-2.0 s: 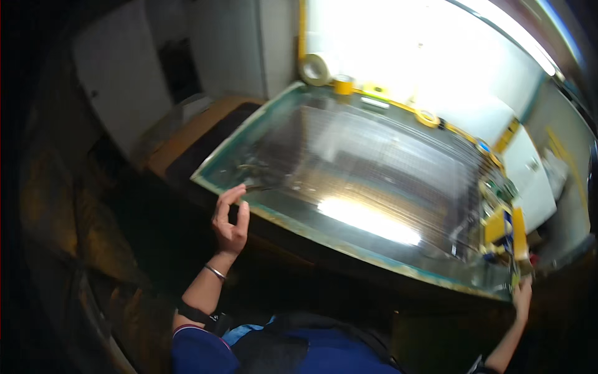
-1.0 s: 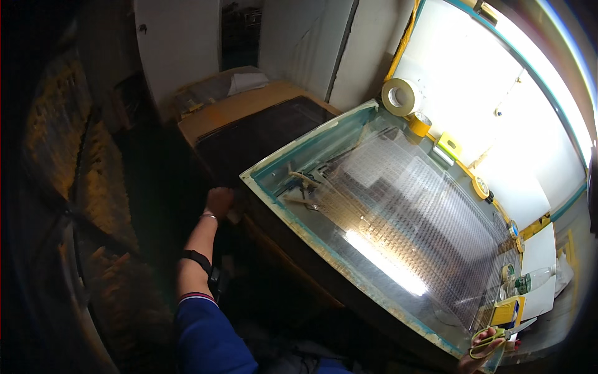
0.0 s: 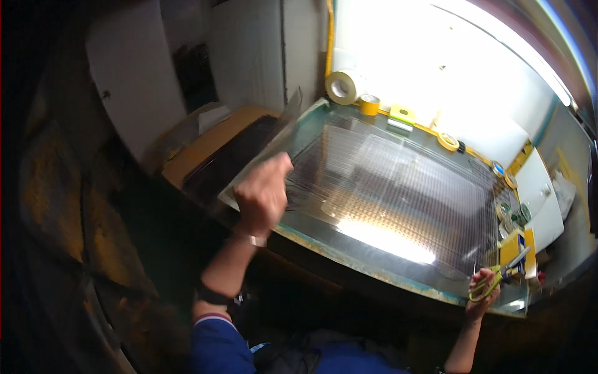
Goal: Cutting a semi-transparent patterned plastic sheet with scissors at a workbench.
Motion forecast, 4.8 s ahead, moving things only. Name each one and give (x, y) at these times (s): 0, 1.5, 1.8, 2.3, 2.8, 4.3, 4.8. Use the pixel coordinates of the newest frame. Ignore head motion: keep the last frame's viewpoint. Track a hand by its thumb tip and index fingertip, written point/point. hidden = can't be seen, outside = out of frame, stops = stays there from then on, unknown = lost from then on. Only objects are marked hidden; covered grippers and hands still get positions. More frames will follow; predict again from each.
green-handled scissors: (500, 273) (464, 314) (487, 287) (444, 339) (435, 335) stops
semi-transparent patterned plastic sheet: (273, 145) (402, 247) (372, 226) (382, 243) (395, 248) (400, 254) (401, 255)
left hand: (279, 168)/(286, 160) (353, 256)/(352, 255) (305, 260)/(314, 257) (388, 291)/(389, 288) (439, 304)/(436, 310) (443, 315)/(438, 320) (439, 319)/(433, 325)
right hand: (494, 273)/(484, 271) (440, 327)/(445, 321) (469, 294)/(463, 292) (436, 346)/(422, 345) (433, 337)/(409, 336) (428, 330)/(415, 321) (428, 338)/(409, 337)

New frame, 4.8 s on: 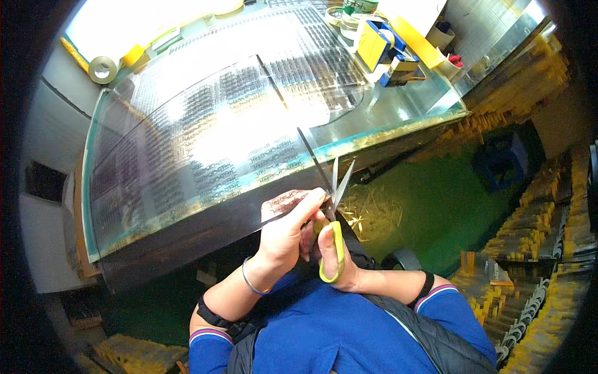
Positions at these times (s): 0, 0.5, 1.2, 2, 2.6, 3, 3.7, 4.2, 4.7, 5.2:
green-handled scissors: (333, 214) (362, 196) (376, 127) (331, 209) (336, 205) (376, 182) (333, 208) (338, 216) (335, 198) (362, 156)
semi-transparent patterned plastic sheet: (201, 166) (186, 173) (195, 164) (217, 136) (221, 147) (211, 139) (216, 147) (208, 151) (162, 126) (190, 161)
left hand: (320, 197)/(320, 209) (300, 221)/(306, 219) (291, 279)/(295, 277) (302, 187)/(310, 194) (310, 197)/(314, 198) (292, 203)/(297, 202) (305, 200)/(310, 198) (285, 209)/(290, 210) (117, 246)/(111, 232) (85, 255)/(77, 247)
right hand: (326, 230)/(308, 237) (356, 211)/(333, 224) (314, 152)/(328, 150) (327, 218)/(303, 230) (325, 215)/(299, 222) (375, 189)/(348, 206) (326, 220)/(295, 227) (337, 233)/(324, 249) (322, 215)/(317, 220) (319, 190)/(333, 187)

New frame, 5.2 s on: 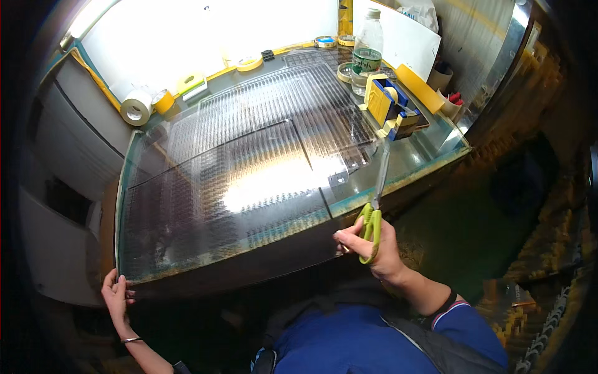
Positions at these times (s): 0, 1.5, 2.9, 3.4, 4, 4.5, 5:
green-handled scissors: (375, 205) (342, 255) (351, 272) (351, 269) (355, 264) (358, 260) (360, 255)
semi-transparent patterned plastic sheet: (229, 210) (231, 215) (232, 214) (233, 217) (237, 222) (242, 225) (245, 231)
left hand: (117, 278)/(109, 270) (331, 240)/(334, 242) (324, 257)/(325, 256) (330, 258)/(331, 264) (338, 270)/(341, 279) (346, 279)/(348, 287) (353, 287)/(355, 294)
right hand: (340, 235)/(352, 232) (328, 268)/(320, 269) (338, 289)/(354, 292) (339, 284)/(352, 293) (345, 279)/(353, 286) (349, 275)/(353, 282) (352, 269)/(354, 277)

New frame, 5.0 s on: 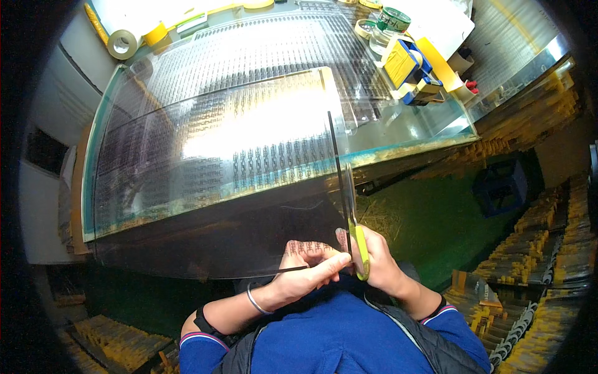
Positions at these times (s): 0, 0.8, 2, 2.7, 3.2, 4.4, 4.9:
green-handled scissors: (355, 221) (361, 209) (373, 180) (381, 161) (389, 147) (341, 212) (339, 219)
semi-transparent patterned plastic sheet: (226, 176) (231, 186) (238, 195) (245, 198) (245, 191) (218, 155) (220, 157)
left hand: (346, 257)/(345, 265) (354, 273)/(351, 280) (359, 290)/(353, 297) (361, 294)/(354, 304) (359, 294)/(351, 303) (325, 199)/(329, 207) (321, 204)/(323, 222)
right hand: (344, 236)/(344, 245) (348, 223)/(346, 233) (361, 192)/(356, 205) (367, 170)/(366, 189) (376, 158)/(368, 172) (329, 225)/(312, 235) (335, 235)/(314, 246)

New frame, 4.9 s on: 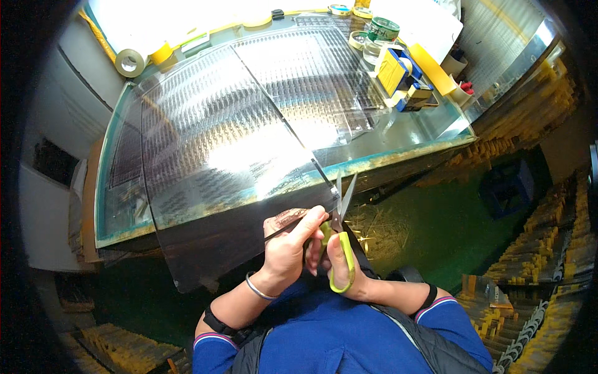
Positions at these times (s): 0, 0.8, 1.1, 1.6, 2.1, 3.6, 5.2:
green-handled scissors: (337, 224) (355, 218) (371, 216) (402, 178) (377, 176) (415, 121) (296, 192)
semi-transparent patterned plastic sheet: (227, 170) (154, 151) (144, 125) (234, 145) (229, 144) (242, 110) (242, 110)
semi-transparent patterned plastic sheet: hidden hidden hidden hidden hidden (98, 208) (207, 167)
left hand: (319, 210)/(322, 227) (136, 238)/(122, 225) (97, 221)/(91, 207) (105, 179)/(92, 167) (139, 207)/(129, 193) (127, 272)/(109, 269) (285, 263)/(249, 221)
right hand: (333, 239)/(315, 251) (343, 224)/(359, 218) (354, 215)/(369, 215) (380, 170)/(390, 154) (361, 171)/(369, 156) (390, 112)/(384, 117) (281, 222)/(281, 219)

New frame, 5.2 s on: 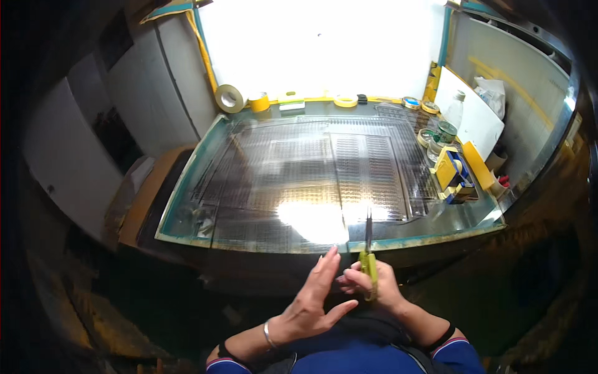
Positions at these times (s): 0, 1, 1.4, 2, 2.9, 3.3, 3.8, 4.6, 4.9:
green-handled scissors: (368, 252) (408, 232) (436, 250) (389, 292) (389, 282) (386, 290) (414, 216) (405, 260) (387, 281)
semi-transparent patterned plastic sheet: (278, 215) (266, 192) (270, 218) (276, 214) (282, 223) (282, 224) (280, 235) (290, 203) (301, 209)
left hand: (353, 296)/(342, 259) (229, 264)/(237, 262) (321, 274)/(329, 271) (369, 261)/(374, 267) (390, 268)/(389, 274) (382, 271)/(380, 280) (351, 321)/(355, 322) (352, 264)/(356, 270) (381, 263)/(380, 270)
right hand: (352, 270)/(350, 269) (389, 247)/(387, 246) (426, 259)/(413, 263) (384, 298)/(363, 306) (378, 286)/(367, 275) (376, 297)/(361, 305) (380, 234)/(380, 231) (383, 268)/(375, 277) (382, 288)/(360, 297)

